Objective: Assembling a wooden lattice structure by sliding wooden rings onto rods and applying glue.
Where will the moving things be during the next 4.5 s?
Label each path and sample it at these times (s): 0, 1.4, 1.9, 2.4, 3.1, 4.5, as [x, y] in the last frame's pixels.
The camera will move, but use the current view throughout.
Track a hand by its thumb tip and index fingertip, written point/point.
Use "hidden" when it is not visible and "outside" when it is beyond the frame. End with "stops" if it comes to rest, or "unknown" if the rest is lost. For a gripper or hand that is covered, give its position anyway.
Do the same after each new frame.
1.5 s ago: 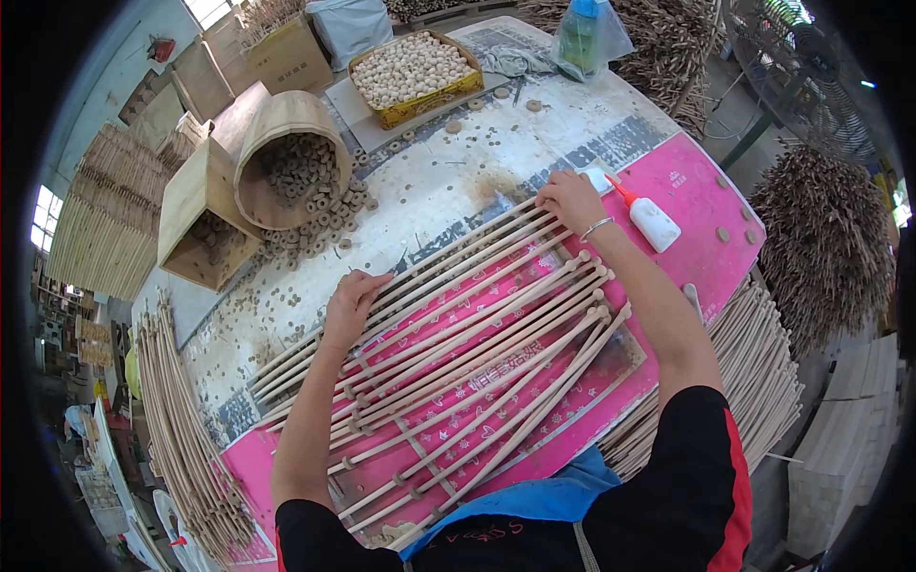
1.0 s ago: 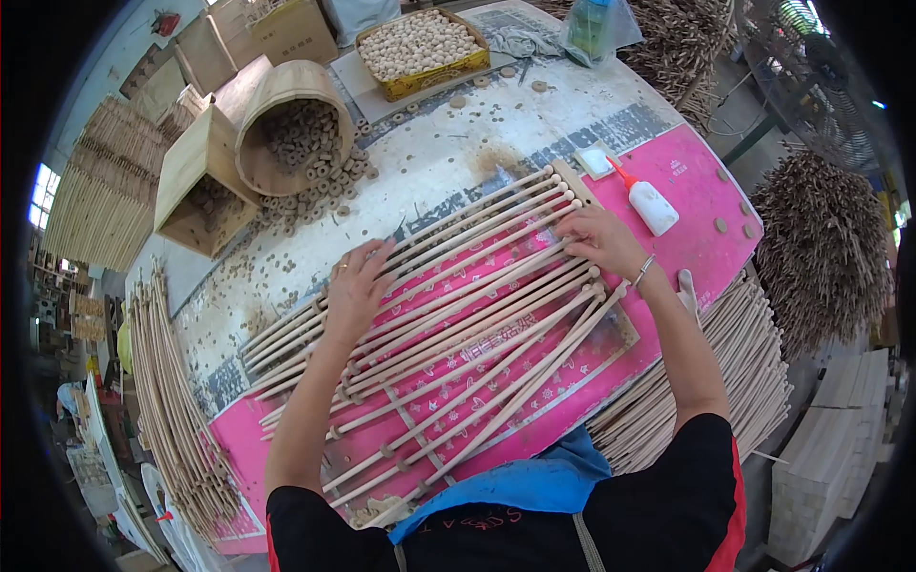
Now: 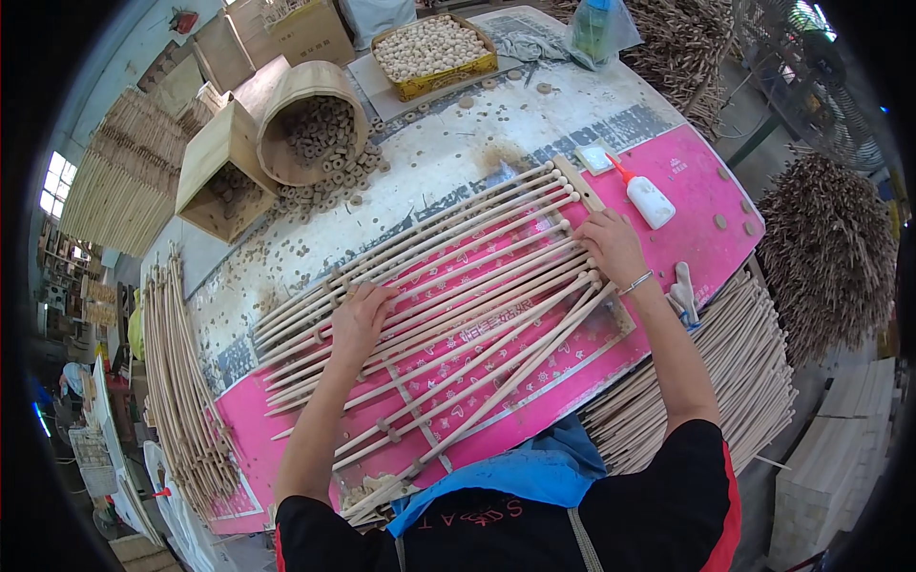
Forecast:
ball-tipped wooden rod: [451, 363] [445, 378] [450, 368] [473, 358] stops
ball-tipped wooden rod: [437, 350] [437, 350] [438, 359] [461, 350] [445, 337] [465, 343]
left hand: [387, 305]/[393, 294] [434, 385]/[440, 356] [438, 379]/[443, 357] [454, 361]/[459, 351] [408, 362]/[418, 344] [476, 364]/[474, 341]
right hand: [586, 242]/[580, 238] [588, 303]/[579, 284] [600, 302]/[606, 268] [619, 293]/[627, 264] [613, 254]/[613, 248] [592, 338]/[591, 328]

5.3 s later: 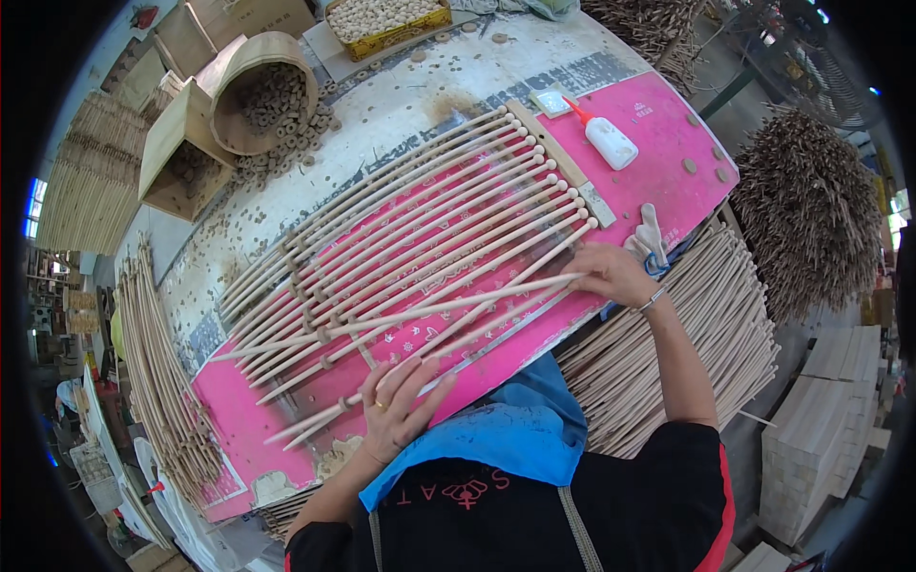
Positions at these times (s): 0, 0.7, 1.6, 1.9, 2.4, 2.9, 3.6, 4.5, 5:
ball-tipped wooden rod: [441, 353] [411, 291] [445, 364] [456, 348] [448, 341] [442, 336] [440, 335] [443, 332] [432, 346]
ball-tipped wooden rod: [401, 317] [386, 291] [434, 322] [434, 322] [434, 322] [434, 322] [434, 322] [434, 322] hidden
ball-tipped wooden rod: [444, 337] [433, 331] [428, 311] [428, 311] [428, 311] [428, 311] [428, 311] [428, 311] hidden
left hand: [435, 391]/[451, 375] [417, 379]/[421, 341] [396, 395]/[414, 364] [405, 383]/[418, 356] [404, 378]/[417, 351] [399, 374]/[406, 343] [408, 363]/[416, 334] [410, 355]/[420, 329] [420, 222]/[396, 183]
right hand: [573, 289]/[566, 280] [562, 266]/[555, 257] [561, 294]/[548, 287] [567, 277]/[555, 269] [549, 180]/[545, 178] [597, 191]/[594, 186] [559, 180]/[560, 177] [600, 245]/[599, 237] [626, 171]/[650, 142]

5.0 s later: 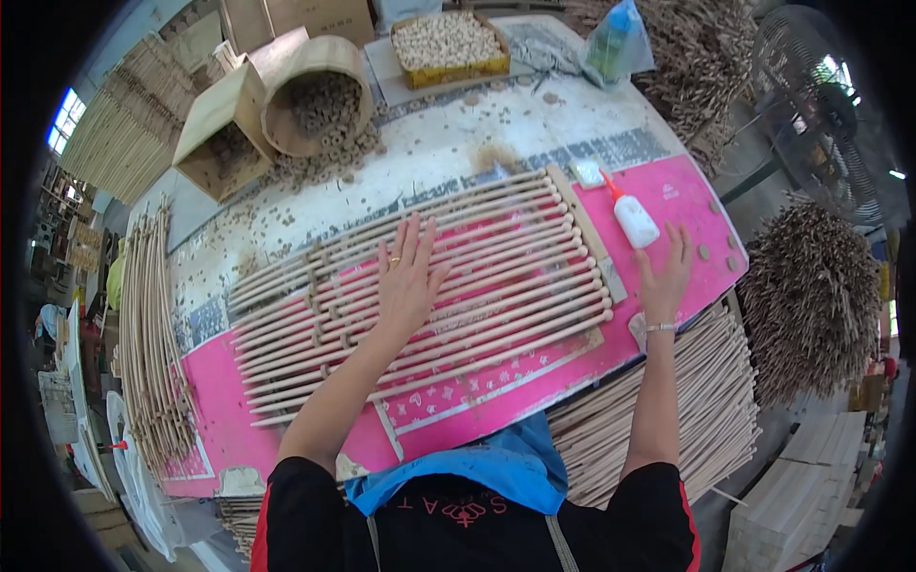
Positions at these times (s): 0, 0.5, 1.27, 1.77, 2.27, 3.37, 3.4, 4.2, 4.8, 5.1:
white glue bottle with red nozzle: [634, 220] [637, 212] [566, 193] [562, 195] [569, 205] [578, 229] [578, 231] [584, 250] [592, 263] [595, 270]
left hand: [445, 265]/[430, 223] [450, 231]/[436, 196] stops
right hand: [644, 252]/[672, 227] [632, 224]/[650, 209] [569, 208]/[581, 179] [568, 208]/[576, 181] [574, 218]/[583, 191] [584, 244]/[594, 218] [584, 246]/[594, 220] [588, 264]/[601, 238] [593, 276]/[609, 251] [597, 284]/[612, 259]

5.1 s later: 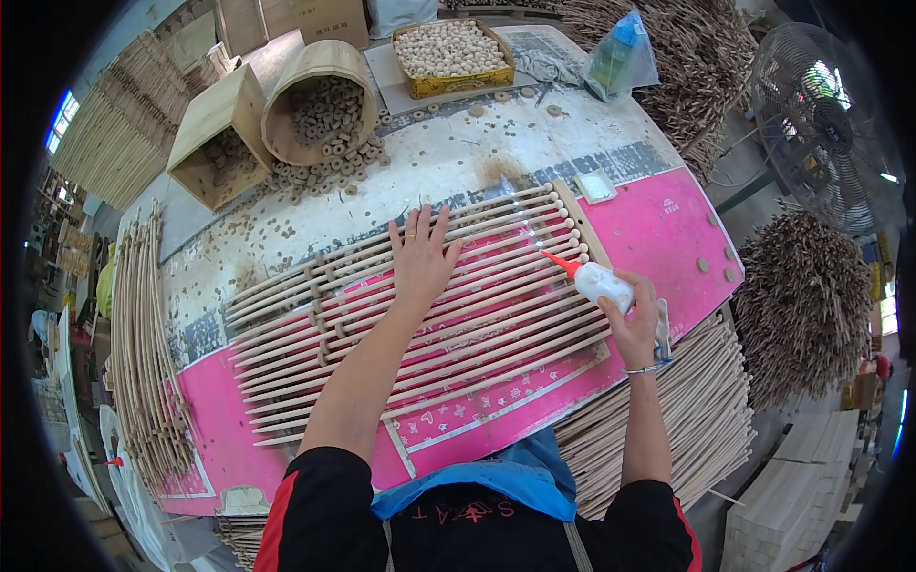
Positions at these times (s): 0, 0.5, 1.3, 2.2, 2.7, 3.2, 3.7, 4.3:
white glue bottle with red nozzle: [603, 286] [603, 295] [612, 313] [618, 332] [618, 338] [620, 350] [622, 360] [628, 373]
right hand: [605, 299]/[619, 276] [606, 312]/[620, 287] [611, 329]/[630, 305] [618, 349]/[639, 325] [617, 355]/[636, 332] [618, 365]/[638, 344] [619, 375]/[640, 356] [624, 389]/[645, 369]

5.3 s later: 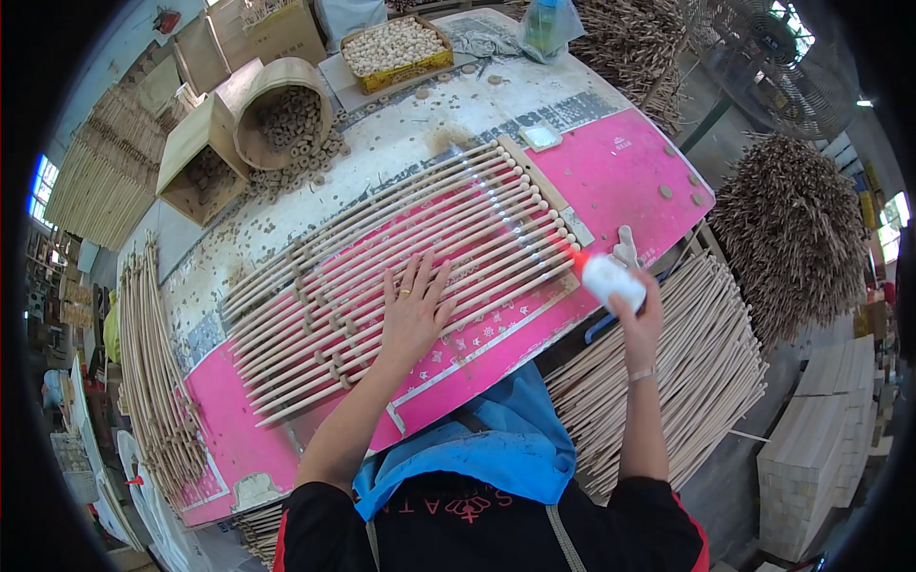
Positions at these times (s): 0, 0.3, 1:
white glue bottle with red nozzle: [611, 282] [591, 162] [577, 175]
left hand: [451, 302]/[446, 263] [456, 300]/[448, 261] [341, 406]/[329, 385]
right hand: [612, 295]/[630, 271] [588, 164]/[609, 156] [612, 264]/[619, 240]

